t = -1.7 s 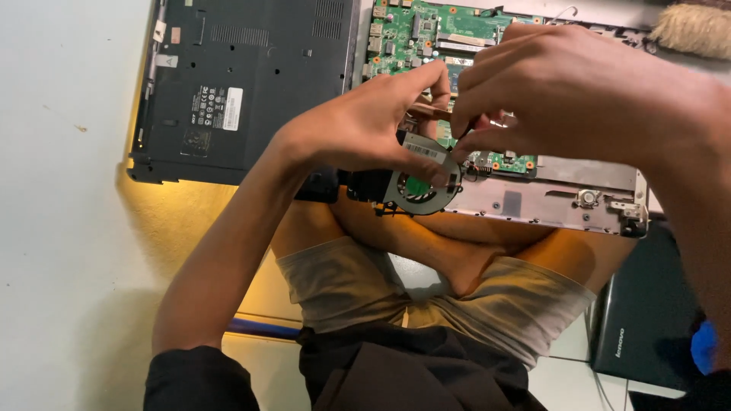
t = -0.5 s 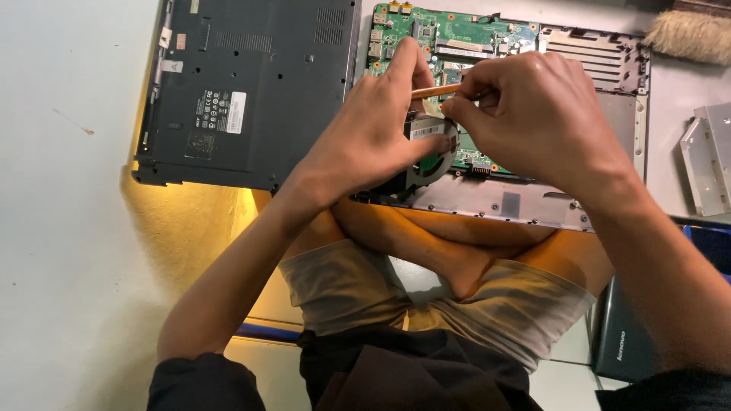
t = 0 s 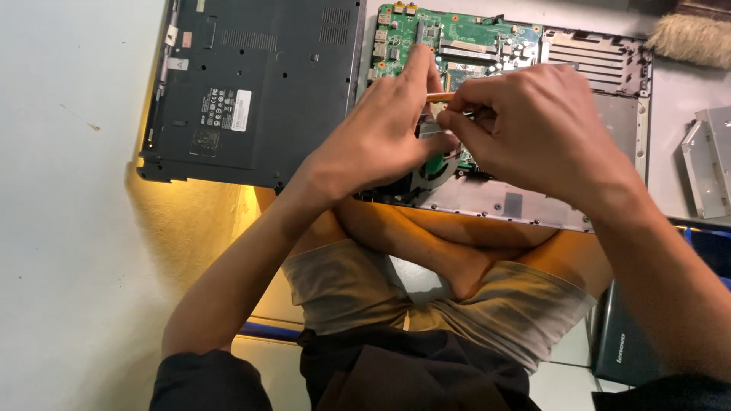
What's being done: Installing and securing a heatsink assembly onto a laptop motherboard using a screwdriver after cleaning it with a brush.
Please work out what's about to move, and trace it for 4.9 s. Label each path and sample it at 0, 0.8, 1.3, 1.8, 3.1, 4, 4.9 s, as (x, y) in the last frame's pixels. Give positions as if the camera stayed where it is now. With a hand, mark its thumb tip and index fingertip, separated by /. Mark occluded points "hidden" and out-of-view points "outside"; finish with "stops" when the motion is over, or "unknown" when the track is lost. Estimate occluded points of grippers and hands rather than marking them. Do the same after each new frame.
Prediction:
cooling fan with copper heatsink: (432, 158) (437, 137) (439, 135) (432, 127) (429, 125) (421, 106) (422, 116)
black curved tweezers: hidden hidden hidden hidden (553, 75) hidden (463, 57)
left hand: (459, 142)/(436, 95) (466, 130)/(429, 102) (456, 115)/(436, 71) (426, 92)/(421, 68) (427, 88)/(437, 71) (404, 79)/(406, 62) (384, 152)/(389, 82)
right hand: (449, 112)/(460, 127) (431, 104)/(437, 114) (415, 83)/(444, 74) (445, 81)/(468, 90) (444, 51)/(449, 87) (447, 65)/(443, 66) (460, 73)/(463, 58)

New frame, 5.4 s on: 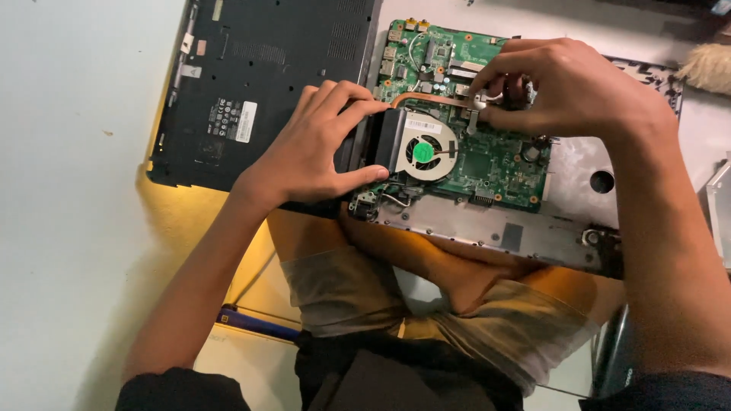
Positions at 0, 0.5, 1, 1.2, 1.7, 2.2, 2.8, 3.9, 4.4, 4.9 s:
black curved tweezers: (493, 96) hidden hidden hidden hidden hidden (547, 99) (582, 111) (591, 116) outside
left hand: (387, 173)/(387, 107) (381, 171)/(383, 106) (380, 172)/(382, 106) (380, 172)/(382, 108) (391, 171)/(378, 115) (428, 172)/(442, 115) (426, 172)/(430, 135) (435, 182)/(449, 116) (471, 119)/(474, 92) (461, 119)/(470, 101)
right hand: (484, 118)/(474, 97) (481, 115)/(471, 94) (481, 117)/(469, 95) (479, 118)/(472, 95) (476, 122)/(473, 99) (487, 103)/(483, 78) (460, 150)/(466, 152) (576, 137)/(585, 114) (589, 137)/(586, 107) (534, 25)/(539, 21)

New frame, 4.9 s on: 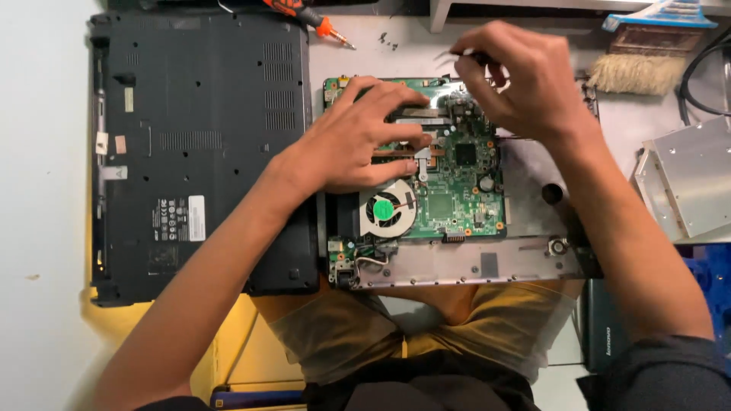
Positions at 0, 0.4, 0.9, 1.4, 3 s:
black curved tweezers: (471, 56) (513, 71) (506, 93) hidden (496, 130)
orange and black screwdriver: (308, 17) (308, 17) (308, 17) (308, 17) outside
left hand: (417, 166)/(420, 145) (393, 108)/(396, 117) (390, 96)/(385, 114) (390, 91)/(391, 110) (408, 115)/(394, 118)
right hand: (462, 66)/(465, 61) (496, 70)/(495, 74) (487, 103)/(487, 98) (455, 102)/(479, 95) outside

